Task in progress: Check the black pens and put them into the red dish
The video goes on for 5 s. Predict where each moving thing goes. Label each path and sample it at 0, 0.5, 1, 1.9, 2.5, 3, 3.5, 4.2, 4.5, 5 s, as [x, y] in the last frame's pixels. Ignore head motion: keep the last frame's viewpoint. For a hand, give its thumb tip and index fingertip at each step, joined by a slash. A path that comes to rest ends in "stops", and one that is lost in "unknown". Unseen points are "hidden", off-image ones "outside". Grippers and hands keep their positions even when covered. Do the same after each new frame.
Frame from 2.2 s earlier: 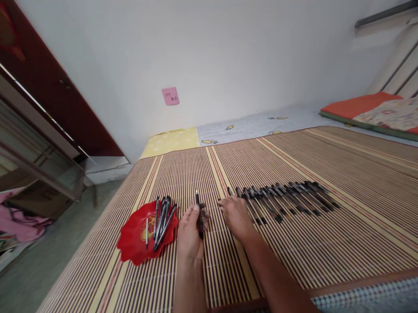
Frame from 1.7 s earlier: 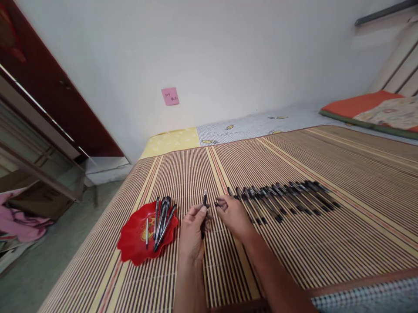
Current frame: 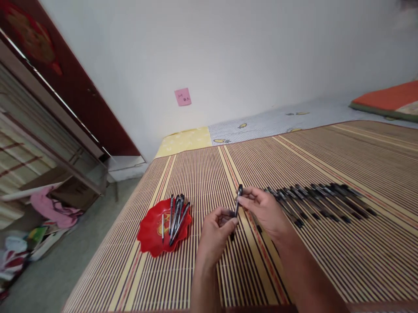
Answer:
black pen: [236, 213] [173, 218] [177, 215] hidden hidden hidden hidden hidden hidden hidden
black pen barrel: hidden hidden hidden [253, 217] [250, 211] [219, 216] [220, 217] [219, 216] [222, 215] [227, 215]
pen refill with metal tip: hidden hidden hidden hidden hidden [249, 198] [248, 198] [232, 197] [236, 199] [247, 201]
left hand: [239, 218]/[235, 216] [175, 218]/[176, 217] [177, 218]/[177, 218] [209, 203]/[209, 210] [216, 205]/[215, 211] [220, 205]/[218, 209] [222, 205]/[222, 207] [234, 211]/[230, 210] [237, 213]/[232, 212] [243, 218]/[236, 215]
right hand: [236, 197]/[237, 194] [239, 196]/[238, 194] [247, 191]/[245, 191] [261, 208]/[259, 212] [256, 221]/[256, 221] [229, 223]/[234, 227] [255, 211]/[254, 213] [231, 201]/[233, 203] [236, 198]/[236, 198] [246, 190]/[245, 192]

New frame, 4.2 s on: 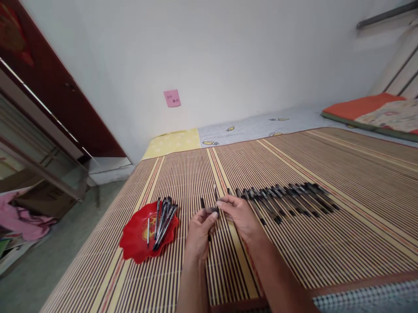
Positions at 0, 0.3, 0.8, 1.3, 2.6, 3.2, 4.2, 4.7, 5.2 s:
black pen barrel: [205, 217] [208, 216] [212, 217] [215, 218] [222, 219] [220, 218] [219, 217] [218, 217] [210, 211]
pen refill with metal tip: [217, 198] [220, 200] [230, 202] [244, 191] [230, 200] [228, 201] hidden hidden hidden
left hand: [219, 212]/[216, 211] [222, 214]/[218, 213] [227, 218]/[222, 216] [215, 206]/[226, 207] [224, 212]/[230, 213] [223, 212]/[223, 220] [228, 214]/[225, 218] [226, 213]/[224, 217] [217, 207]/[216, 209]
right hand: [216, 203]/[219, 204] [221, 199]/[221, 200] [230, 191]/[229, 193] [252, 181]/[253, 181] [229, 199]/[228, 197] [228, 201]/[225, 198] [225, 200]/[231, 205] [225, 201]/[228, 205] [242, 185]/[238, 187]

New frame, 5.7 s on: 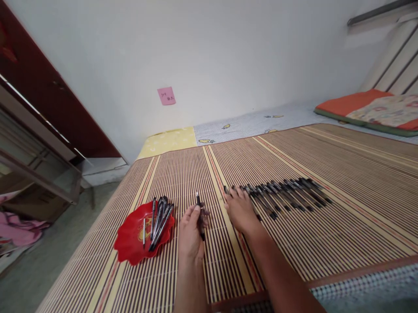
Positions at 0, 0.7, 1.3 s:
black pen barrel: [200, 217] [202, 217] [211, 212]
black pen cap: [226, 190] [219, 206] [228, 188]
left hand: [203, 205]/[200, 206] [206, 208]/[202, 210] [217, 211]/[215, 211]
right hand: [226, 202]/[224, 195] [218, 208]/[217, 206] [228, 187]/[228, 187]

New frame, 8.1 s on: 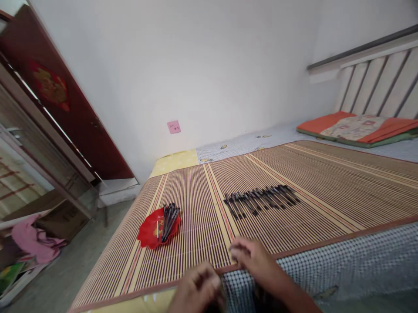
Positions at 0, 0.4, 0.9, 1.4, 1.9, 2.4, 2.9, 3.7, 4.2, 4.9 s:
black pen barrel: [233, 211] [233, 211] [232, 207] [211, 209] [195, 211] [199, 213] [201, 208] [206, 209] [210, 208] [206, 210]
pen refill with metal tip: hidden hidden hidden [227, 199] [226, 199] [221, 201] [207, 197] [216, 192] [221, 185] [221, 184]
left hand: [214, 263]/[218, 274] [171, 204]/[174, 206] [194, 208]/[195, 211] [203, 202]/[206, 206] [194, 202]/[196, 204] [199, 203]/[202, 205] [210, 206]/[210, 209] [206, 202]/[214, 207] [212, 205]/[218, 204] [213, 208]/[216, 204]
right hand: [232, 248]/[231, 255] [239, 190]/[239, 192] [235, 214]/[236, 214] [217, 217]/[217, 219] [232, 201]/[231, 203] [225, 205]/[226, 208] [207, 198]/[209, 200] [221, 183]/[222, 184] [231, 176]/[230, 176] [232, 176]/[231, 175]

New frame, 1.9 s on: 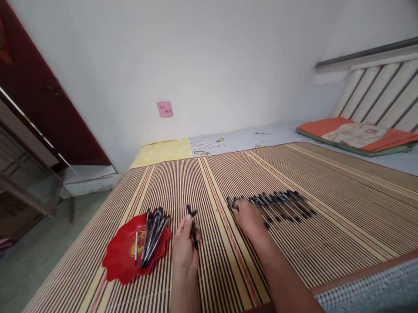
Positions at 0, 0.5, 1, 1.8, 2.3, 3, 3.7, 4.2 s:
black pen barrel: [193, 227] [197, 228] [202, 223] [210, 226] [216, 225] [212, 229] stops
pen refill with metal tip: [231, 206] [225, 209] [213, 209] [229, 205] [242, 197] stops
left hand: [193, 214]/[193, 214] [200, 215]/[200, 216] [216, 222]/[213, 224] [212, 217]/[220, 221] [219, 221]/[226, 218] [221, 227]/[225, 219] stops
right hand: [237, 208]/[236, 211] [229, 213]/[228, 217] [211, 209]/[213, 211] [235, 190]/[234, 191] [256, 184]/[252, 183] [259, 185]/[255, 183] stops

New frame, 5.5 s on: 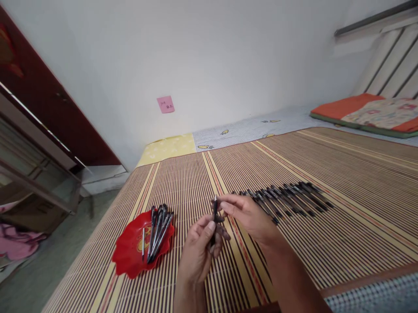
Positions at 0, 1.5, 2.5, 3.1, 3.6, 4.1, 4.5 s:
black pen barrel: [214, 226] [211, 226] [219, 220] [220, 221] [221, 218] [217, 221] [217, 217]
pen refill with metal tip: [215, 202] [210, 196] [225, 207] [227, 205] [226, 200] hidden hidden
left hand: [216, 222]/[217, 217] [214, 220]/[213, 213] [226, 220]/[224, 212] [226, 220]/[225, 213] [225, 220]/[224, 212] [224, 221]/[224, 208] [224, 221]/[222, 208]
right hand: [220, 204]/[213, 201] [206, 206]/[210, 217] [222, 200]/[223, 202] [225, 196]/[224, 200] [227, 195]/[219, 196] [223, 199]/[225, 202] [223, 196]/[223, 200]

